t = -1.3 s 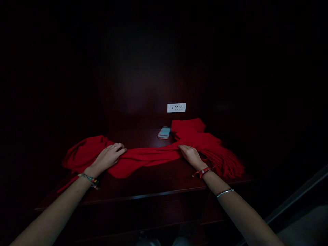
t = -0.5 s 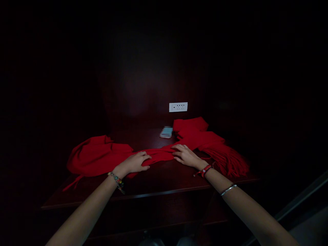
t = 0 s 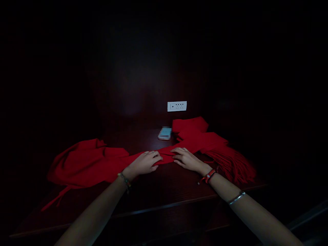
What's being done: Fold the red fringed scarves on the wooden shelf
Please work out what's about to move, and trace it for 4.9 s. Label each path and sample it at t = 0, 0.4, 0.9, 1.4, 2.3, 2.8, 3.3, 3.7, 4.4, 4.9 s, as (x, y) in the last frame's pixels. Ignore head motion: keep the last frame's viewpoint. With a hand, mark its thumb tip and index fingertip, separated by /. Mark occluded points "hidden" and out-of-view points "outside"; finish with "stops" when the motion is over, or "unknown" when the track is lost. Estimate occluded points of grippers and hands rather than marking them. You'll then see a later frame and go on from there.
red fringed scarf: (166, 156) (165, 154) (167, 152) (168, 155) (150, 164) (143, 167) (151, 168) (152, 164) (152, 158) (158, 157)
left hand: (155, 164)/(160, 160) (154, 161)/(159, 158) (156, 158)/(158, 158) (158, 164)/(158, 165) (101, 171)/(106, 171) (108, 168)/(116, 165) (144, 190)/(146, 167) (128, 178)/(137, 174) (133, 169)/(137, 163) (150, 167)/(152, 166)
right hand: (175, 161)/(172, 159) (177, 161)/(173, 158) (177, 157)/(175, 156) (179, 158)/(179, 159) (183, 158)/(182, 158) (165, 164)/(161, 164) (168, 164)/(165, 165) (168, 163)/(166, 164) (167, 161)/(164, 162) (168, 161)/(165, 160)

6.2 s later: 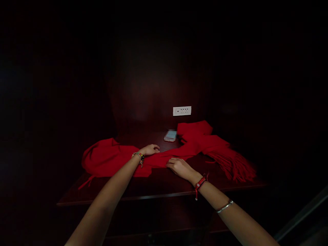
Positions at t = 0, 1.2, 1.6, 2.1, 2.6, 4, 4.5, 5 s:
red fringed scarf: (161, 159) (159, 161) (157, 163) (166, 158) (171, 142) (167, 155) (163, 153) (162, 154)
left hand: (159, 151)/(160, 150) (149, 156)/(148, 155) (148, 157)/(148, 152) (152, 152)/(152, 151) (150, 129)/(150, 132) (144, 146)/(144, 146) (151, 166)/(155, 163) (151, 163)/(153, 163)
right hand: (169, 167)/(168, 169) (173, 166)/(171, 167) (172, 162)/(169, 161) (191, 145)/(190, 146) (201, 134)/(200, 133) unknown

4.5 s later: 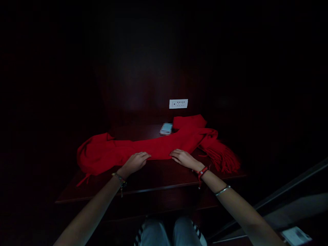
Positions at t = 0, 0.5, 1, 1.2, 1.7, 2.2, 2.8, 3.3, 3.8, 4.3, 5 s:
red fringed scarf: (159, 148) (158, 149) (157, 148) (157, 149) (156, 150) (159, 149) (162, 149) (159, 149) (153, 151) (151, 151) (149, 154)
left hand: (147, 161)/(152, 158) (148, 158)/(150, 158) (147, 158)/(149, 157) (146, 159)/(147, 159) (148, 162)/(146, 162) (154, 159)/(158, 159) (157, 148)/(160, 146) (153, 161)/(153, 153) (131, 158)/(133, 156) (125, 161)/(125, 153) (114, 153)/(115, 151)
right hand: (173, 158)/(169, 156) (168, 160)/(166, 159) (166, 158)/(166, 159) (167, 158)/(167, 159) (165, 161)/(165, 160) (165, 162)/(162, 162) (166, 162)/(164, 162) (167, 161)/(165, 162) (168, 160)/(167, 160) (171, 158)/(171, 158) (173, 157)/(172, 156)

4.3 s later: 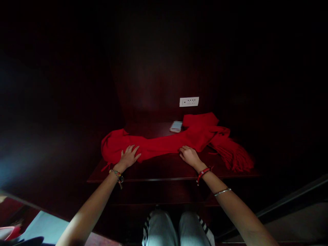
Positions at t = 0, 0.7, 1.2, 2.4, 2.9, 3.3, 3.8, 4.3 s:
left hand: (139, 153)/(138, 146) (130, 145)/(131, 144) (139, 156)/(138, 156) (136, 150)/(137, 152) (156, 164)/(156, 155) (151, 160)/(153, 161) (133, 159)/(138, 157) (139, 162)/(143, 159)
right hand: (181, 153)/(180, 153) (182, 152)/(181, 151) (176, 152)/(174, 153) (177, 153)/(175, 154) (177, 153)/(175, 154) (177, 154)/(175, 155) (178, 156)/(177, 157) (176, 158)/(172, 156)

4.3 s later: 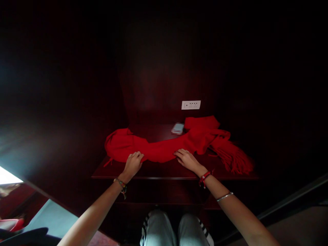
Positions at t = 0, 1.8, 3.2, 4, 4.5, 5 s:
red fringed scarf: (163, 150) (159, 162) (164, 160) (162, 157) (157, 125) (160, 153)
right hand: (177, 158)/(173, 156) (187, 161)/(183, 162) (188, 148)/(185, 149) (187, 150)/(183, 150) (186, 126)/(182, 123) (178, 157)/(176, 156)

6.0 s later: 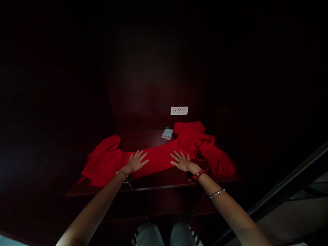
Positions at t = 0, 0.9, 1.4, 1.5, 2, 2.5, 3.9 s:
left hand: (148, 161)/(147, 153) (139, 170)/(149, 166) (140, 166)/(146, 165) (142, 167)/(146, 165) (142, 169)/(147, 170) (135, 167)/(140, 166) (147, 165)/(151, 165)
right hand: (171, 162)/(171, 155) (165, 170)/(161, 166) (163, 166)/(161, 165) (165, 164)/(163, 165) (166, 165)/(165, 164) (170, 163)/(169, 165) (166, 170)/(162, 171)

